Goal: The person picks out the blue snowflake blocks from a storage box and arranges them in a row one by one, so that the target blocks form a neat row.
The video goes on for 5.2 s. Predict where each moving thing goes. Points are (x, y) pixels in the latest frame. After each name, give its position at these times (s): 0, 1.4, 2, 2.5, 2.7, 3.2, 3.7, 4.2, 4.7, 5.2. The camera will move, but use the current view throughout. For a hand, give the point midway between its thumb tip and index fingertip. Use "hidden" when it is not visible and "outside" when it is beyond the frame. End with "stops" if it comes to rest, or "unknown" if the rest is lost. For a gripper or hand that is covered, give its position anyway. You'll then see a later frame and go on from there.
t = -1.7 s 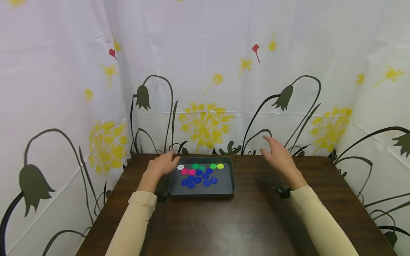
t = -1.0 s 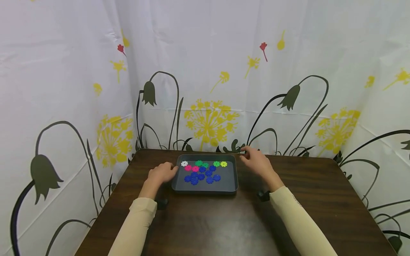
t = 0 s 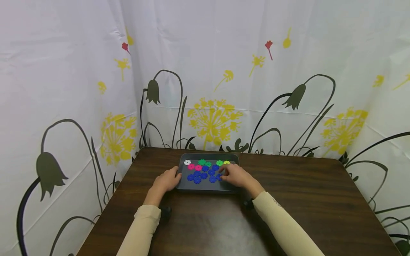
blue snowflake block: (219, 177) (220, 176) (220, 176) (222, 176) (223, 175) (232, 172) (243, 169) (250, 171) stops
right hand: (212, 175) (212, 176) (213, 176) (215, 173) (216, 172) (225, 170) (237, 167) (245, 168) stops

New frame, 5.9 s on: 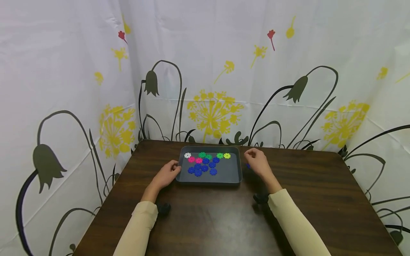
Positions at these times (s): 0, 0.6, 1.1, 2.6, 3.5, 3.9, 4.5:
blue snowflake block: (213, 171) (213, 171) (213, 171) (215, 170) (222, 166) (235, 160) (253, 154)
right hand: (236, 155) (209, 167) (207, 169) (209, 168) (216, 164) (228, 159) (248, 152)

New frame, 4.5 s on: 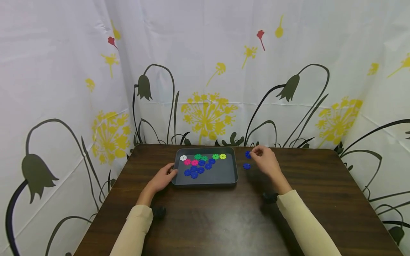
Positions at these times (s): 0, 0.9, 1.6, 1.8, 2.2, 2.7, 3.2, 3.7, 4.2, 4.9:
blue snowflake block: (248, 154) (256, 166) stops
right hand: (243, 153) (250, 163) (249, 163) (249, 162) (249, 160) (229, 153) (203, 164) (199, 166) (203, 167) (205, 168)

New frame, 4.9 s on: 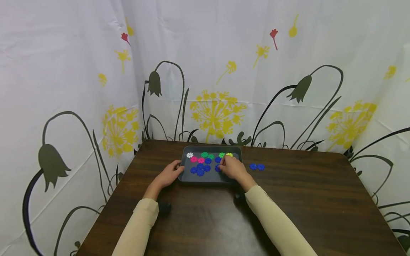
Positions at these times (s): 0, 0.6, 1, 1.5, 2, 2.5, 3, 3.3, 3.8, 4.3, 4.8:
blue snowflake block: (218, 169) (218, 169) (221, 169) (226, 168) (235, 163) (244, 162) (253, 163) (260, 162) (270, 162) (270, 166) (269, 168)
right hand: (212, 166) (212, 169) (215, 168) (219, 167) (229, 163) (239, 161) (248, 161) (255, 161) (264, 161) (264, 165) (262, 165)

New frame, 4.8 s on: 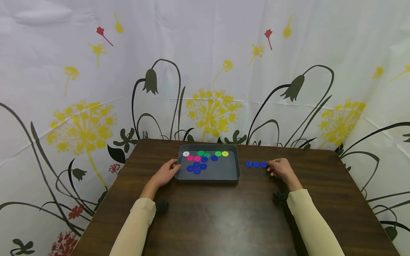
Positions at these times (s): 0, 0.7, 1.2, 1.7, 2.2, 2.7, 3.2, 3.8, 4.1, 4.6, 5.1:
right hand: (258, 163) (257, 163) (258, 162) (258, 161) (236, 152) (206, 160) (199, 162) stops

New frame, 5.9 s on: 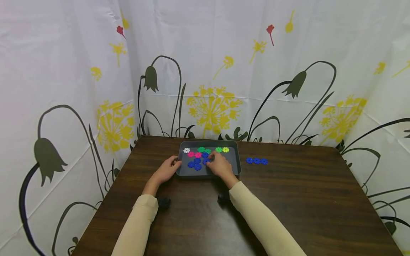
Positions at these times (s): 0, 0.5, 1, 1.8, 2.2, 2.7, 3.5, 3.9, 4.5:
blue snowflake block: (206, 161) (205, 162) (210, 159) (218, 158) (224, 155) (232, 151) (250, 150) (258, 150) (271, 156)
right hand: (201, 161) (202, 161) (205, 160) (213, 158) (219, 156) (227, 152) (245, 151) (253, 151) (265, 156)

